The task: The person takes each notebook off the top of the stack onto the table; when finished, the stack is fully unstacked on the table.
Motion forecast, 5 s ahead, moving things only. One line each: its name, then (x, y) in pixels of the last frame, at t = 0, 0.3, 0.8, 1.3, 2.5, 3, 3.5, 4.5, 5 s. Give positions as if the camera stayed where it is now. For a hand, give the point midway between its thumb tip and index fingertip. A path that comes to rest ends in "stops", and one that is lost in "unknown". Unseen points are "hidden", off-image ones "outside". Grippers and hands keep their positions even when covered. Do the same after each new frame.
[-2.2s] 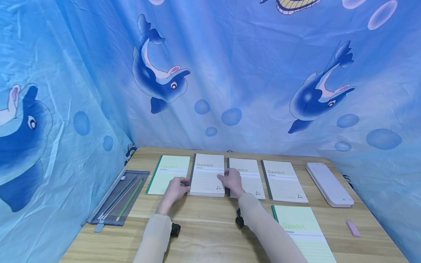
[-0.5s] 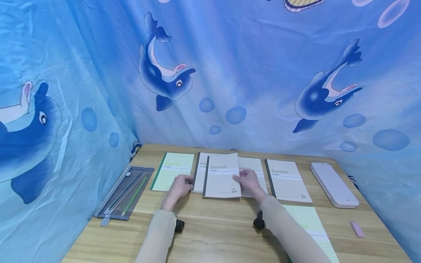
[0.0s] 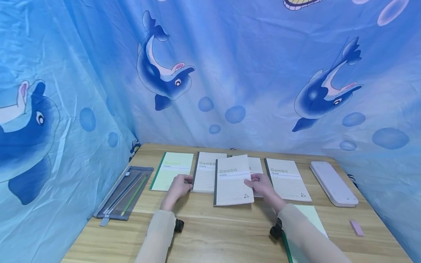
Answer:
beige Gambit notebook with gray spine: (234, 180) (241, 187) (252, 199) (256, 218) (256, 233) stops
right hand: (245, 181) (253, 188) (265, 202) (269, 221) (271, 235) (269, 236) (269, 234) (245, 187) (231, 179)

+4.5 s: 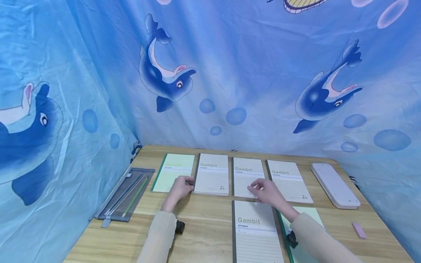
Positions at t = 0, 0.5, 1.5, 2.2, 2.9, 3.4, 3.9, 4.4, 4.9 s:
beige Gambit notebook with gray spine: (212, 173) (212, 173) (212, 173) (214, 174) (216, 182) (216, 194) (215, 210) (210, 223) (207, 231)
right hand: (247, 189) (232, 180) (221, 184) (225, 184) (228, 189) (229, 203) (228, 221) (224, 236) (222, 242)

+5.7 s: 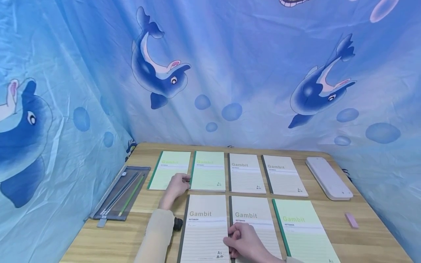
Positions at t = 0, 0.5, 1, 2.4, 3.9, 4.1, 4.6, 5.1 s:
left hand: (185, 183) (185, 182) (185, 182) (185, 183) (189, 173) (188, 174) (189, 175) (187, 172)
right hand: (221, 241) (225, 224) (227, 194) (220, 181) stops

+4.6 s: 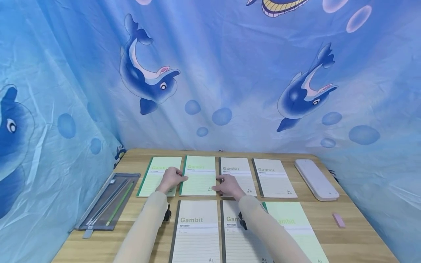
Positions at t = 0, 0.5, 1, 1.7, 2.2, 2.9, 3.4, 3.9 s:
light green Gambit notebook: (198, 175) (198, 174) (190, 174) (163, 174) (141, 197) (140, 228) (143, 233) hidden
left hand: (180, 180) (178, 177) (171, 176) (142, 175) (118, 199) (113, 233) (117, 238) unknown

